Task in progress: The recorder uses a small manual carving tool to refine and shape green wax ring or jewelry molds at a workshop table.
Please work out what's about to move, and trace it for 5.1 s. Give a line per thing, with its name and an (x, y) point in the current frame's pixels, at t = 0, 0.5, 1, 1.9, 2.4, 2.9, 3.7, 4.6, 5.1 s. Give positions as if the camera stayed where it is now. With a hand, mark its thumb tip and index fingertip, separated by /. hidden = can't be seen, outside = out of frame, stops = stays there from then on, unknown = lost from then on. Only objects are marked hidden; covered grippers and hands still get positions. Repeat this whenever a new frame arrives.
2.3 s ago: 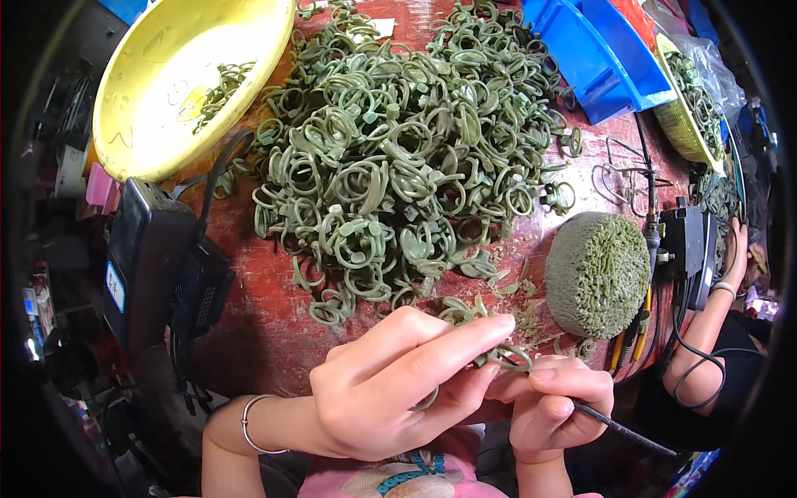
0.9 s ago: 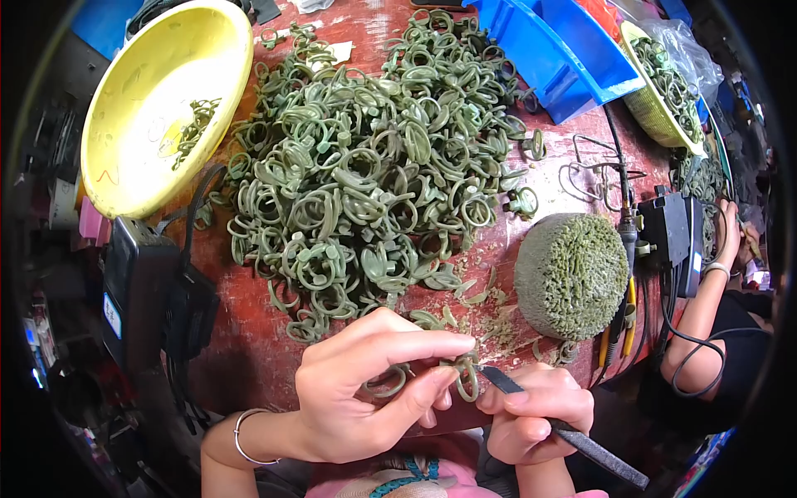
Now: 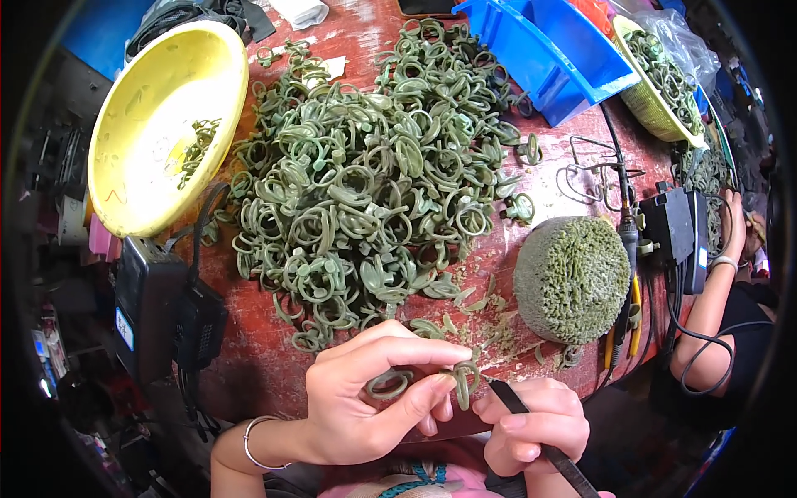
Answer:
flat metal carving tool: (545, 446) (560, 452) (564, 443) (642, 333) (662, 377) (594, 412) (548, 439) (546, 432) (546, 432)
green wax ring mold: (464, 382) (461, 377) (458, 374) (440, 377) (447, 370) (449, 371) (455, 376) stops
black soldering iron: (629, 234) (629, 234) (629, 234) (633, 239) (670, 275) (595, 358) (526, 411) (519, 405) (518, 404)
left hand: (441, 379)/(456, 352) (437, 376)/(450, 349) (435, 372)/(446, 342) (424, 364)/(444, 354) (437, 359)/(452, 345) (441, 353)/(458, 350) (447, 356)/(463, 357) unknown
right hand: (492, 454)/(512, 417) (499, 457)/(506, 413) (521, 447)/(515, 401) (653, 252)/(653, 240) (655, 300)/(663, 265) (565, 379)/(599, 374) (496, 433)/(528, 405) stops

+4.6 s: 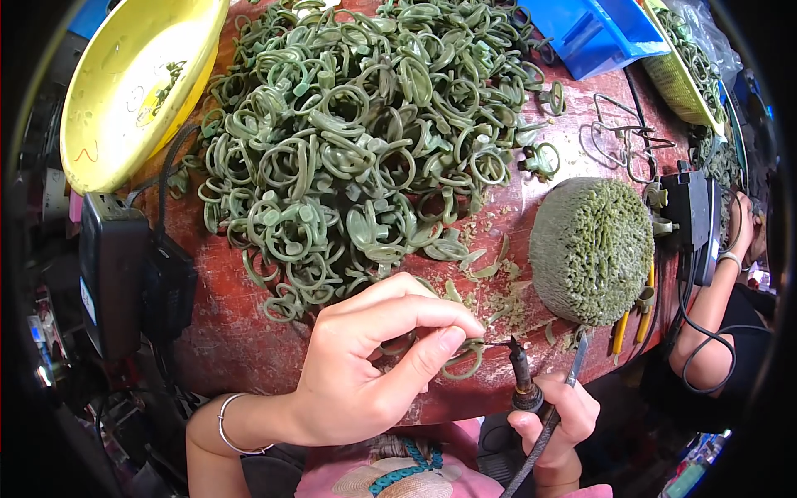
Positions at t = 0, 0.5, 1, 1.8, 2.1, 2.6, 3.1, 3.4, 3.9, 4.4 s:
flat metal carving tool: (550, 421) (550, 421) (550, 420) (574, 430) (601, 430) (657, 335) (544, 423) stops
black soldering iron: (526, 391) (525, 390) (527, 392) (568, 397) (610, 378) (674, 233) (530, 388) (526, 391) stops
right hand: (501, 416)/(534, 386) (500, 418)/(535, 387) (501, 419)/(535, 387) (536, 421)/(558, 389) (580, 390)/(598, 366) (659, 255)/(660, 263) (492, 410)/(530, 383) (497, 418)/(532, 382) stops

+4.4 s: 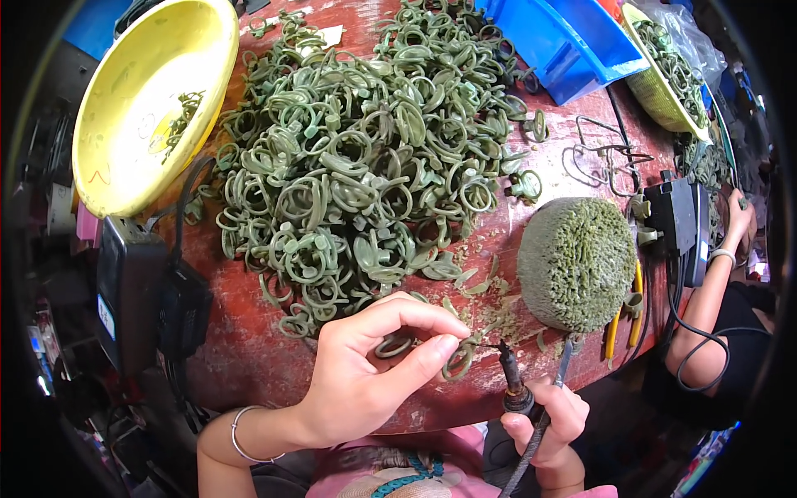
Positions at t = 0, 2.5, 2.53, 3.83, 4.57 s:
flat metal carving tool: (542, 423) (544, 421) (544, 421) (640, 297) (486, 319)
green wax ring mold: (460, 357) (460, 358) (461, 358) (476, 361) (400, 309)
black soldering iron: (517, 395) (521, 395) (522, 395) (634, 225) (635, 220)
left hand: (447, 347)/(457, 331) (441, 345)/(455, 334) (440, 344)/(454, 334) (452, 354)/(463, 338) (348, 290)/(410, 284)
right hand: (495, 419)/(529, 391) (507, 420)/(529, 389) (507, 420)/(529, 389) (650, 240)/(653, 233) (461, 290)/(467, 275)

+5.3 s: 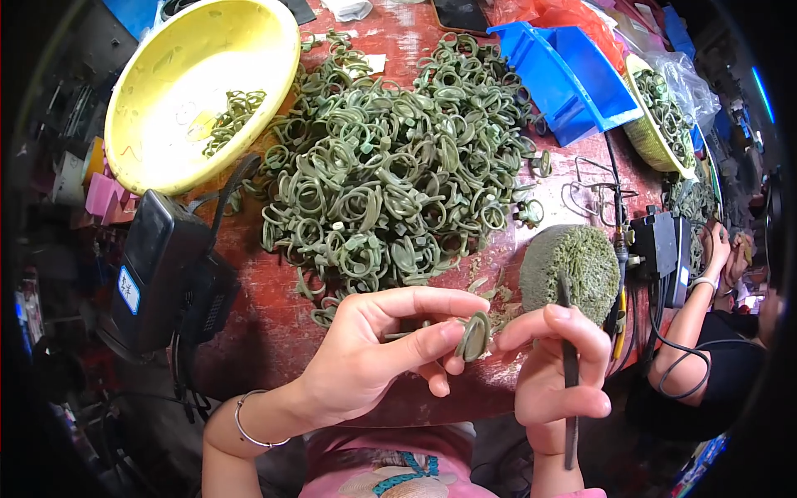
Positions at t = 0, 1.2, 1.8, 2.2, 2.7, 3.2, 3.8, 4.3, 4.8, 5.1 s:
flat metal carving tool: (570, 367) (525, 372) (563, 400) (568, 402) (578, 377) (584, 370) (584, 392) (564, 372) (542, 364) (531, 366)
green wax ring mold: (473, 336) (472, 363) (472, 348) (472, 348) (475, 365) (476, 363) (477, 363) (488, 360) (494, 364) (491, 368)
left hand: (455, 325)/(472, 306) (468, 342)/(487, 327) (458, 345)/(482, 315) (460, 347)/(482, 315) (472, 362)/(489, 335) (478, 360)/(492, 337) (476, 361)/(492, 338) (474, 369)/(476, 332) (466, 365)/(484, 338) (466, 364)/(478, 339)
right hand: (579, 410)/(549, 306) (482, 352)/(494, 329) (524, 425)/(519, 376) (528, 422)/(527, 374) (556, 395)/(526, 360) (571, 387)/(532, 357) (553, 408)/(537, 367) (523, 369)/(522, 339) (492, 353)/(508, 327) (482, 355)/(490, 328)

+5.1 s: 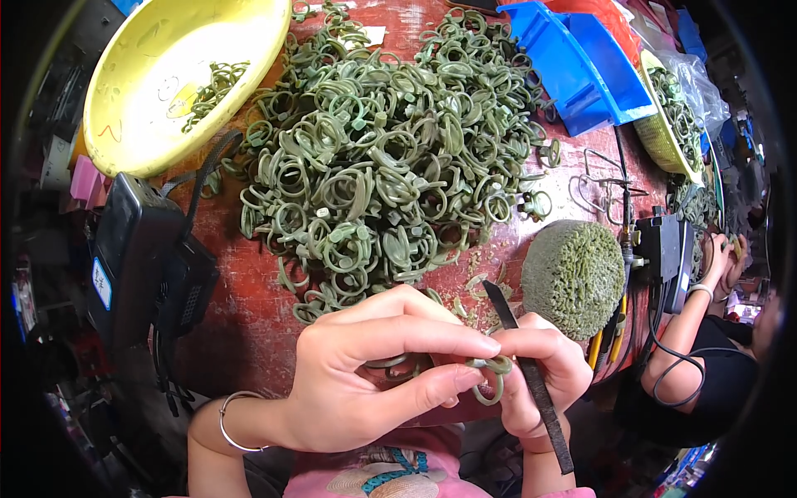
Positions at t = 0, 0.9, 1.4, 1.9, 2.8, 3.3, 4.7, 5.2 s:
flat metal carving tool: (533, 376) (567, 421) (585, 365) (588, 386) (581, 376) (586, 385) (597, 378) (590, 374)
green wax ring mold: (491, 377) (486, 351) (485, 348) (477, 356) (468, 360) (464, 361) (463, 359) (461, 353)
left hand: (464, 373)/(478, 347) (458, 377)/(470, 359) (459, 369)/(462, 352) (449, 354)/(448, 328) unknown
right hand: (480, 360)/(491, 333) (546, 437)/(525, 380) (576, 385)/(516, 373) (579, 392)/(540, 355) (546, 383)/(511, 355) (539, 395)/(509, 359) (547, 376)/(511, 357) (521, 367)/(503, 350)

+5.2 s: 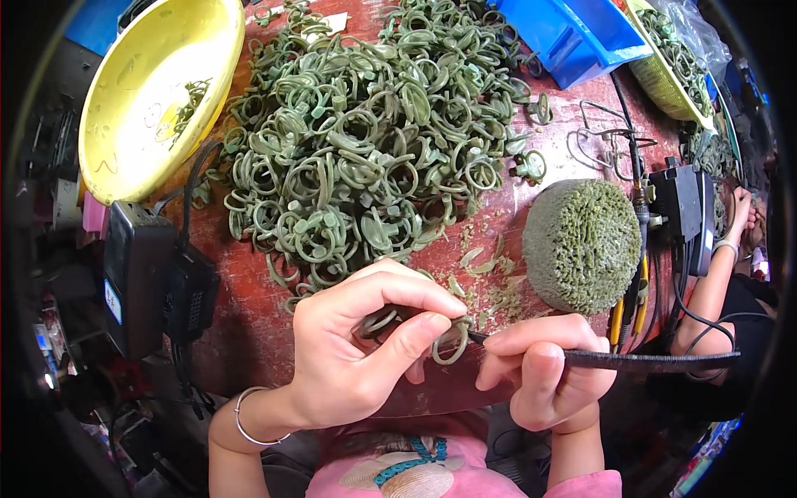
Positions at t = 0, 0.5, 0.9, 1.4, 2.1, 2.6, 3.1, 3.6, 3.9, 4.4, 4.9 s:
flat metal carving tool: (598, 360) (601, 333) (609, 368) (609, 368) (610, 368) (612, 393) (596, 394) (611, 378) (609, 361) (600, 371) (624, 379)
green wax ring mold: (451, 339) (456, 341) (471, 343) (472, 350) (474, 349) (472, 354) (473, 355) (474, 356) (475, 358) (471, 344) (474, 335)
left hand: (439, 317)/(446, 307) (441, 317)/(448, 306) (450, 331)/(460, 313) (445, 336)/(462, 324) (454, 337)/(469, 322) (447, 338)/(460, 325) (444, 342)/(454, 327) (446, 341)/(458, 330) (448, 344)/(464, 334) (439, 335)/(447, 318) (448, 328)/(453, 309)
right hand: (517, 352)/(496, 334) (522, 335)/(495, 332) (569, 367)/(518, 342) (577, 387)/(501, 354) (570, 368)/(499, 352) (579, 386)/(527, 362) (562, 403)/(503, 358) (575, 376)/(519, 364) (594, 373)/(524, 358) (569, 379)/(522, 342) (578, 379)/(530, 341)

